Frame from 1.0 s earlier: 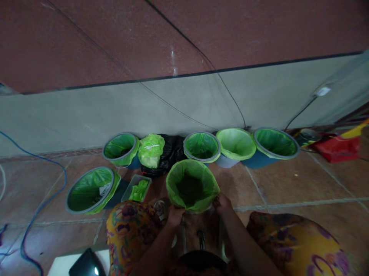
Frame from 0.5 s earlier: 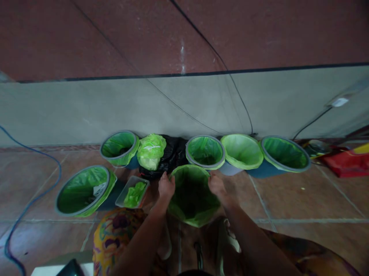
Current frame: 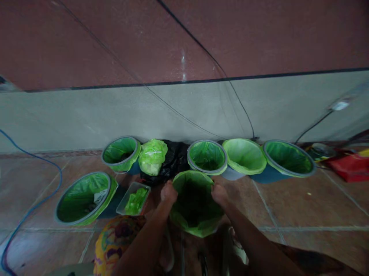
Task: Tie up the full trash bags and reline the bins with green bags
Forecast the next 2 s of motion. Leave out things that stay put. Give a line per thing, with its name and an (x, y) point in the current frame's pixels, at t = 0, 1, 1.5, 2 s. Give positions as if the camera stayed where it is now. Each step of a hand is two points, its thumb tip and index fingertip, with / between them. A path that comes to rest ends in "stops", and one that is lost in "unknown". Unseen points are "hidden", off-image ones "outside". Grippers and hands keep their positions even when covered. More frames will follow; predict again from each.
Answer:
left hand: (173, 190)/(172, 183) (178, 181)/(175, 179) (172, 197)/(171, 193) (178, 180)/(174, 172)

